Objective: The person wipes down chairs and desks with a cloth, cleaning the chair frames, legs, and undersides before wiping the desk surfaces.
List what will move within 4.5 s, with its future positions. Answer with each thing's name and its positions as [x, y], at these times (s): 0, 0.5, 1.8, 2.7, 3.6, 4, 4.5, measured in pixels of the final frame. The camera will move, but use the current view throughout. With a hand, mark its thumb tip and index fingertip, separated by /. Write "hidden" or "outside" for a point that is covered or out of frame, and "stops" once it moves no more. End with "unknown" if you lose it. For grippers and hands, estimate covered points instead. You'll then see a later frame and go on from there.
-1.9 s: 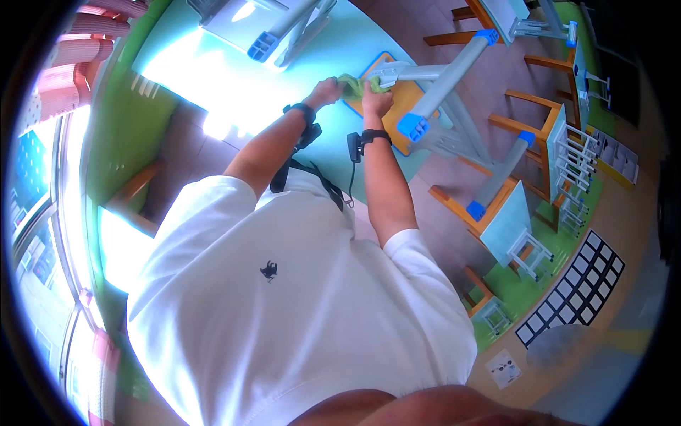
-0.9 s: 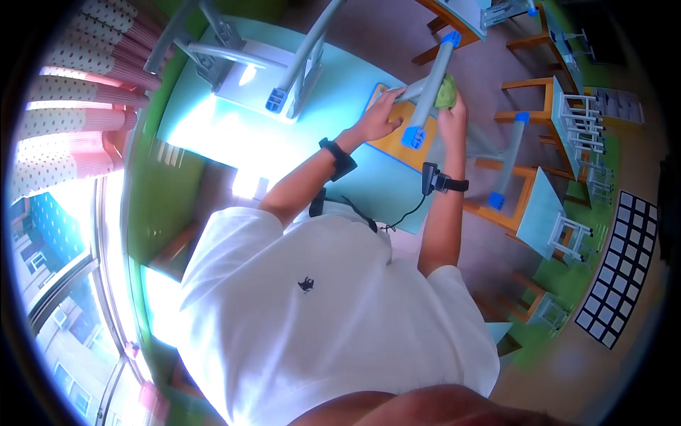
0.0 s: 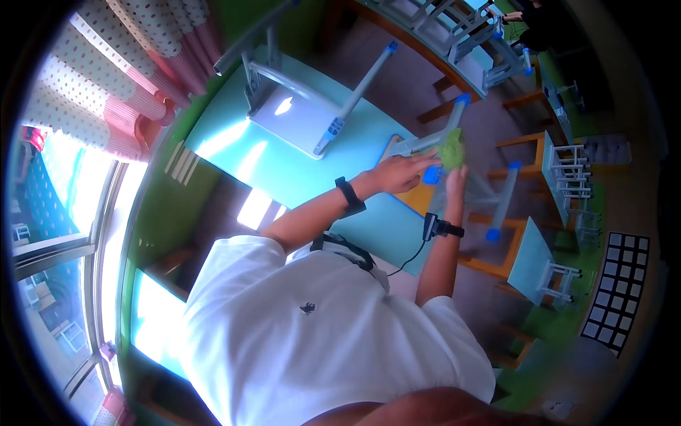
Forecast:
green cleaning cloth: [452, 150] [448, 146] [278, 70] [313, 88] [310, 92] [306, 86] [325, 98]
left hand: [413, 180]/[440, 162] [419, 185]/[437, 163] [286, 77]/[286, 58] [310, 99]/[326, 72] [301, 94]/[320, 81] [298, 94]/[314, 75] [318, 106]/[328, 92]
right hand: [456, 154]/[450, 145] [452, 157]/[450, 146] [333, 114]/[356, 107] [341, 120]/[351, 109] [347, 122]/[360, 112] [345, 118]/[354, 116] [344, 116]/[341, 132]

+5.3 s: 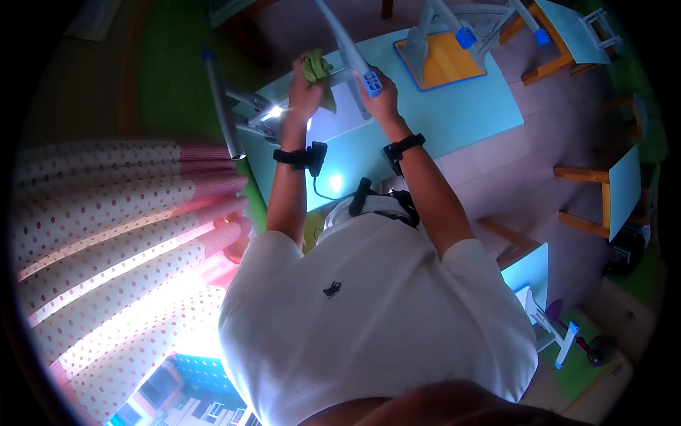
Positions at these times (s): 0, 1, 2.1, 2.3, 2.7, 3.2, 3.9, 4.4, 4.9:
green cleaning cloth: [315, 69] [320, 27] [334, 12] [335, 10] [345, 25] [356, 34] [362, 46] [367, 55] [366, 51]
left hand: [323, 79]/[312, 58] [322, 40]/[336, 16] [355, 14]/[344, 3] [354, 5]/[346, 4] [368, 30]/[364, 30] [372, 32]/[358, 30] [353, 26]/[358, 26] [364, 54]/[367, 48] [358, 39]/[367, 36]
right hand: [355, 76]/[362, 73] [353, 76]/[362, 74] [361, 80]/[365, 59] [361, 81]/[363, 60] [363, 82]/[363, 61] [362, 82]/[360, 66] [353, 77]/[356, 63] [360, 80]/[361, 71] [362, 81]/[360, 71]

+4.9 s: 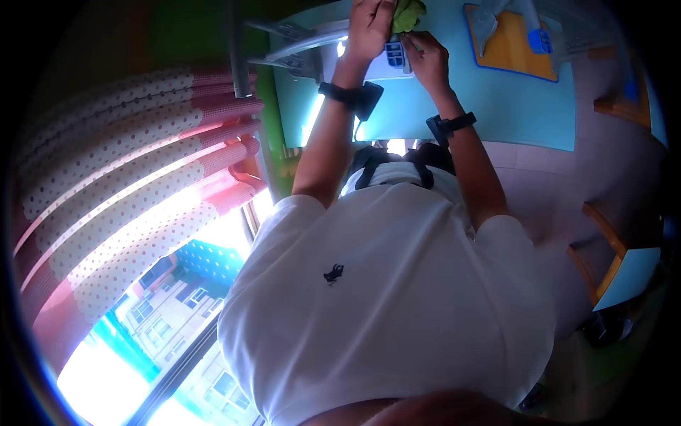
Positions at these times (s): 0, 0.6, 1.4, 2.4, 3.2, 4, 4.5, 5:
green cleaning cloth: [405, 15] [384, 76] [273, 85] [236, 5] [258, 39] [249, 73] [244, 97] [327, 151]
left hand: outside [351, 66]/[349, 65] [275, 106]/[270, 85] [264, 60]/[255, 41] [281, 62]/[277, 43] [285, 63]/[270, 35] [285, 63]/[281, 36] [245, 87]/[235, 77]
right hand: [403, 40]/[404, 28] [357, 87]/[358, 69] [256, 62]/[278, 74] [227, 11]/outside [229, 40]/[232, 18] [229, 41]/[234, 31] [232, 96]/[239, 83] [322, 146]/[327, 133]

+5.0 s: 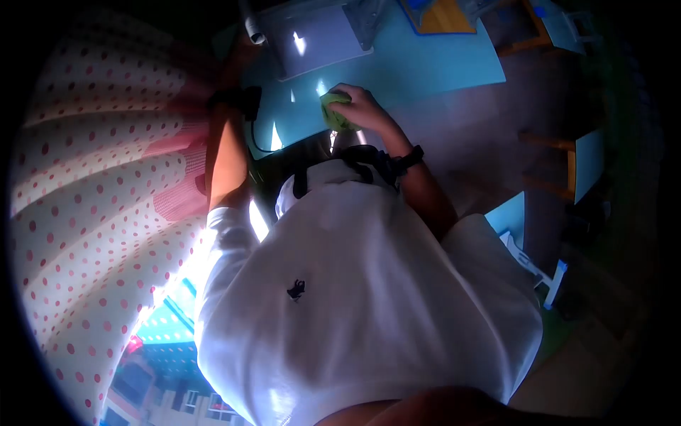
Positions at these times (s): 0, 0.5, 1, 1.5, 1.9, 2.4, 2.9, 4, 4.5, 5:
green cleaning cloth: [336, 111] [439, 179] [495, 244] [534, 273] [524, 322] [515, 331] [518, 324] [513, 333] [517, 324] [508, 328]
left hand: [220, 67]/[205, 59] [297, 64]/[296, 61] [482, 241]/[492, 239] [538, 275]/[534, 276] [522, 319]/[523, 326] [515, 328]/[517, 334] [517, 314]/[517, 318] [509, 303]/[512, 300] stops
right hand: [332, 104]/[331, 94] [439, 181]/[445, 170] [495, 255]/[511, 253] [500, 312]/[500, 322] [522, 328]/[518, 332] [508, 333]/[512, 336] [516, 328]/[512, 326] [514, 332]/[513, 335] [519, 322]/[516, 325] [510, 326]/[506, 330]

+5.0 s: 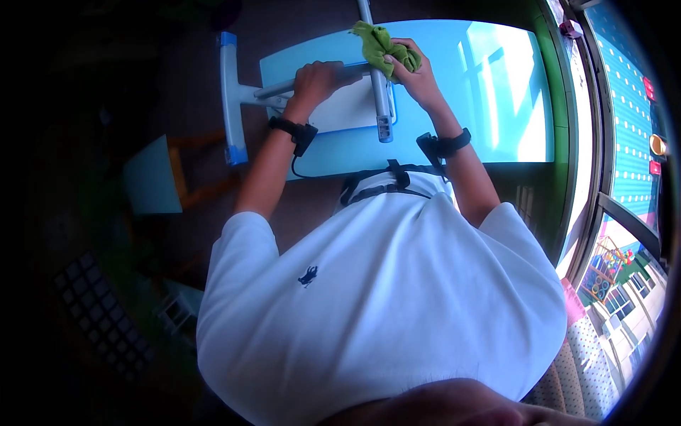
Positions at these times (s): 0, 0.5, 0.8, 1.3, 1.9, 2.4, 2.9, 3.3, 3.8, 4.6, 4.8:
green cleaning cloth: [385, 50] [388, 58] [391, 65] [407, 114] [388, 91] [382, 66] [395, 96] [381, 63] [382, 69] [373, 63] [377, 64]
left hand: [356, 81]/[335, 74] [353, 80]/[337, 72] [352, 79]/[335, 69] [334, 77]/[325, 72] [335, 79]/[325, 75] [335, 78]/[322, 74] [338, 78]/[322, 67] [341, 77]/[323, 65] [339, 82]/[320, 70] [332, 84]/[322, 67] [339, 81]/[323, 66]
right hand: [385, 60]/[385, 43] [369, 85]/[385, 67] [376, 91]/[385, 73] [398, 109]/[403, 111] [388, 102]/[387, 92] [386, 78]/[378, 74] [399, 99]/[396, 98] [385, 69]/[377, 60] [388, 74]/[380, 68] [378, 66]/[371, 64] [384, 72]/[377, 68]

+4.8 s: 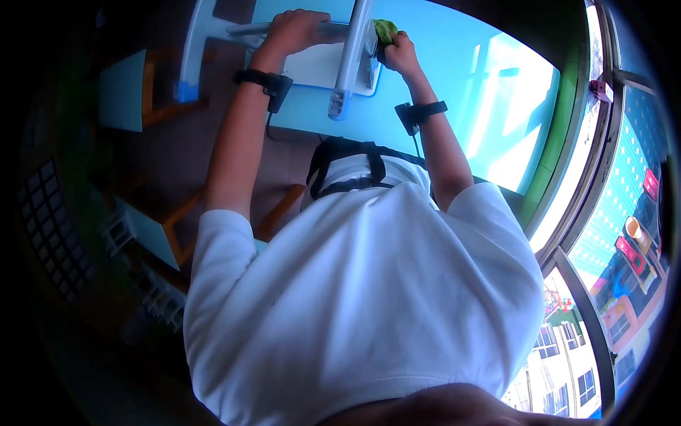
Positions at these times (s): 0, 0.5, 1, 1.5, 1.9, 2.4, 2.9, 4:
green cleaning cloth: [384, 35] [392, 56] [374, 88] [376, 76] [362, 68] [339, 62] [325, 105] [347, 74]
left hand: [335, 39]/[323, 19] [346, 41]/[336, 21] [334, 38]/[323, 29] [331, 35]/[325, 27] [337, 37]/[328, 20] [337, 37]/[321, 27] [315, 107]/[328, 78] [353, 50]/[363, 49]
right hand: [389, 46]/[382, 39] [387, 69]/[386, 59] [365, 84]/[379, 80] [366, 70]/[385, 71] [359, 55]/[377, 63] [339, 59]/[349, 53] [342, 111]/[340, 93] [343, 43]/[352, 22]

